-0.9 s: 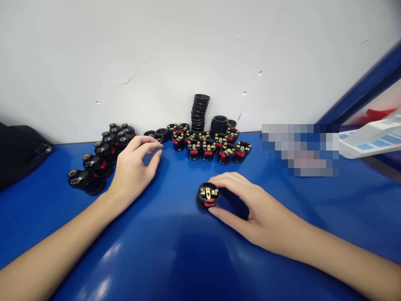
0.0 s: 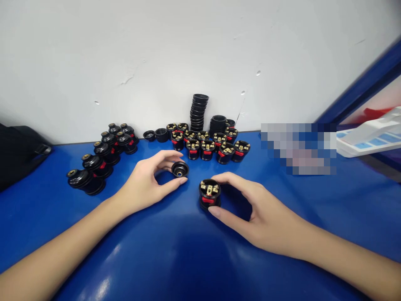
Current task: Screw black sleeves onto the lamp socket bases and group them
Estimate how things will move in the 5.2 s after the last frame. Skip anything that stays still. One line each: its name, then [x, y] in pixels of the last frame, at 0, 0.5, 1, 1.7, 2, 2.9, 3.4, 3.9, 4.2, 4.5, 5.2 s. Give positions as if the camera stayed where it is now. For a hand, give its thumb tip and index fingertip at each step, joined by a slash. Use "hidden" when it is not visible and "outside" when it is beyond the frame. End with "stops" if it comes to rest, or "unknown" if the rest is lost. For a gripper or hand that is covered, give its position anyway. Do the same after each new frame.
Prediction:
black lamp socket base with red switch: [209, 194] [210, 184] [209, 189] [207, 190] [207, 190] [207, 187] [208, 190] [182, 185] [157, 165] [139, 166] [119, 153]
black domed socket cap: [180, 170] [188, 183] [192, 187] [189, 192] [189, 188] [187, 186] [187, 188] hidden hidden hidden [115, 146]
left hand: [186, 180]/[182, 157] [194, 194]/[199, 173] [198, 190]/[206, 181] [197, 199]/[207, 182] [199, 198]/[203, 183] [197, 197]/[200, 180] [198, 200]/[201, 181] [189, 188]/[187, 180] [165, 166]/[154, 160] [137, 159]/[146, 153] [148, 170]/[144, 163]
right hand: [211, 205]/[206, 191] [217, 194]/[206, 178] [221, 193]/[205, 187] [213, 194]/[208, 179] [210, 193]/[210, 184] [212, 202]/[212, 182] [212, 205]/[213, 183] [210, 209]/[199, 188] [210, 209]/[200, 189] [210, 209]/[199, 189] [210, 210]/[200, 192]

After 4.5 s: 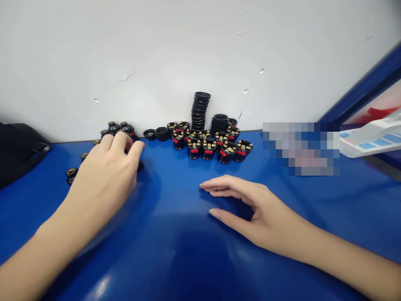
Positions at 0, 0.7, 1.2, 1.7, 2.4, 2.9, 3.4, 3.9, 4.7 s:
black lamp socket base with red switch: [139, 166] [118, 152] stops
black lamp socket base with red switch: [179, 140] [179, 140] [179, 140] [179, 140] [178, 140] [170, 153] [177, 177] stops
left hand: [137, 158]/[146, 152] [148, 169]/[144, 162] [150, 168]/[147, 161] [163, 164]/[165, 151] [169, 164]/[181, 146] [169, 163]/[178, 145] [163, 153]/[169, 139] [164, 154]/[162, 138] [174, 157]/[183, 154]
right hand: [212, 210]/[201, 189] [212, 211]/[201, 193] [212, 210]/[200, 194] [212, 211]/[200, 197] [212, 210]/[201, 197] [212, 210]/[202, 198] [212, 209]/[202, 195] [212, 211]/[201, 198] [212, 206]/[206, 186]

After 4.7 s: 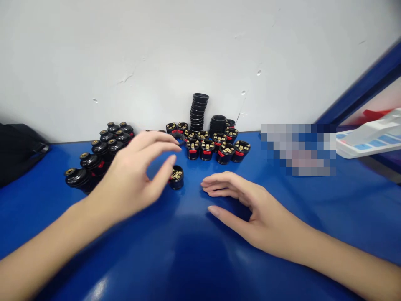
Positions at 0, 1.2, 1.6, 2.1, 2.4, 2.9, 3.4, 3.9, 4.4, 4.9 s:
black lamp socket base with red switch: [177, 177] [178, 178] [187, 179] [197, 185] [199, 192] [202, 197] [200, 197] [199, 194] stops
black threaded sleeve ring: hidden [204, 198] [212, 178] [209, 186] [213, 193] [217, 195] [215, 195] [213, 193] stops
left hand: [172, 157]/[181, 154] [179, 184]/[192, 166] [190, 188]/[193, 172] [204, 187]/[199, 180] [206, 181]/[200, 199] [190, 203]/[204, 198] [196, 199]/[199, 182] [192, 195]/[196, 172] [192, 187]/[199, 173] [192, 189]/[197, 172]
right hand: [209, 206]/[203, 186] [212, 205]/[207, 204] [216, 186]/[221, 192] [213, 200]/[210, 176] [217, 202]/[212, 190] [212, 212]/[212, 188] [212, 212]/[212, 188] [211, 207]/[212, 186] [209, 207]/[209, 185] [210, 204]/[210, 183]

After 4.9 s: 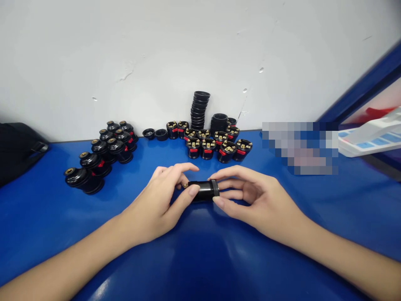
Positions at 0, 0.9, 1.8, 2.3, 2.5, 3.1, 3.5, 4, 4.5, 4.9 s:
black lamp socket base with red switch: [202, 191] [201, 190] [201, 183] [201, 185] stops
left hand: [194, 188]/[198, 171] [200, 193]/[197, 166] [196, 190]/[197, 167] [197, 187]/[195, 164] [201, 196]/[194, 162] [196, 184]/[194, 163] [198, 196]/[194, 165] [199, 193]/[195, 166] [199, 193]/[194, 165] [195, 183]/[197, 168]
right hand: [212, 203]/[212, 182] [212, 203]/[213, 183] [213, 191]/[211, 176] [213, 191]/[210, 178] [213, 191]/[209, 176] [211, 194]/[209, 179] stops

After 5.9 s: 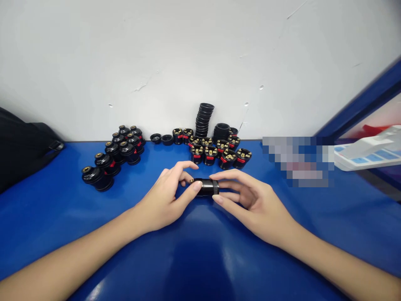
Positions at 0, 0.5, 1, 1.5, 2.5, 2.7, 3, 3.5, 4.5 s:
black lamp socket base with red switch: [204, 187] [205, 184] [204, 189] [206, 191] [213, 193] stops
black threaded sleeve ring: [216, 188] [217, 186] [216, 190] [217, 192] [208, 199] [208, 199] [208, 199] [208, 198] [223, 195]
black domed socket cap: [156, 139] [156, 139] [156, 139] [156, 139] [156, 139] [158, 136] [166, 148] [182, 173] [195, 190]
left hand: [199, 184]/[198, 171] [201, 190]/[197, 167] [205, 196]/[206, 184] [205, 200]/[209, 185] [170, 157]/[173, 149] [161, 146]/[161, 145] [153, 140]/[157, 148] [183, 180]/[180, 182] [209, 193]/[203, 194]
right hand: [213, 195]/[211, 180] [213, 196]/[214, 179] [214, 200]/[212, 184] [211, 201]/[211, 184] [211, 202]/[212, 186] [211, 203]/[211, 187] [214, 203]/[212, 187] [213, 201]/[210, 187] [218, 199]/[213, 189]

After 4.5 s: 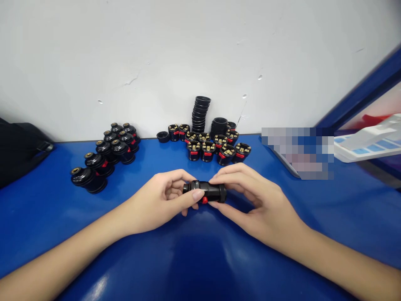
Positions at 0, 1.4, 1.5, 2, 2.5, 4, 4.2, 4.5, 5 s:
black lamp socket base with red switch: [211, 192] [210, 189] [210, 191] [210, 190] [210, 190] hidden hidden [115, 164] [108, 161]
black domed socket cap: [192, 189] [192, 189] [191, 191] [192, 190] [193, 187] hidden hidden hidden [108, 156]
left hand: [207, 192]/[201, 192] [202, 201]/[200, 180] [204, 204]/[201, 173] [200, 200]/[202, 175] [199, 193]/[203, 186] unknown
right hand: [217, 197]/[211, 188] [212, 198]/[206, 184] [212, 198]/[207, 184] [211, 198]/[207, 183] [212, 198]/[208, 184] [211, 202]/[202, 193] stops

